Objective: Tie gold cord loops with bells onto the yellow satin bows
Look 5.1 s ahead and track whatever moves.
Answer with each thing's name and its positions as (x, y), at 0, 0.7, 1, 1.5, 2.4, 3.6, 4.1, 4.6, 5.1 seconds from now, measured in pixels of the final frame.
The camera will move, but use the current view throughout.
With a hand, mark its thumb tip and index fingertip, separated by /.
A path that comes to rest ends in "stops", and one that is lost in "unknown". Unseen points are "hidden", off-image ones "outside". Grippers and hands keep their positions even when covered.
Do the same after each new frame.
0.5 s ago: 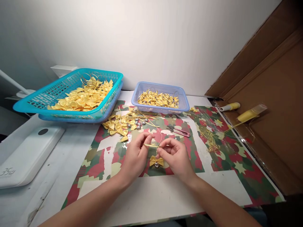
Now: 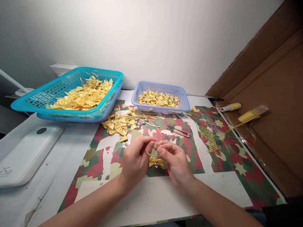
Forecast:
yellow satin bow with bell: (156, 162) (156, 162) (156, 162) (156, 162) (156, 162) (157, 161) (158, 156) (159, 150) (158, 149)
gold cord loop: (151, 154) (155, 153) (157, 156) (161, 153) (160, 157) (163, 158) (162, 160) (164, 157) (164, 157)
left hand: (153, 143)/(156, 143) (154, 147)/(155, 155) (157, 149)/(155, 155) (152, 148)/(153, 155) (156, 151)/(155, 156) (154, 162)/(150, 160) (156, 155)/(152, 158) (158, 148)/(153, 149) (162, 153)/(157, 156)
right hand: (158, 149)/(159, 150) (160, 146)/(163, 147) (160, 146)/(163, 146) (164, 148)/(165, 155) (162, 150)/(164, 158) (167, 158)/(171, 165) (164, 152)/(167, 163) (164, 149)/(164, 157) (164, 148)/(164, 157)

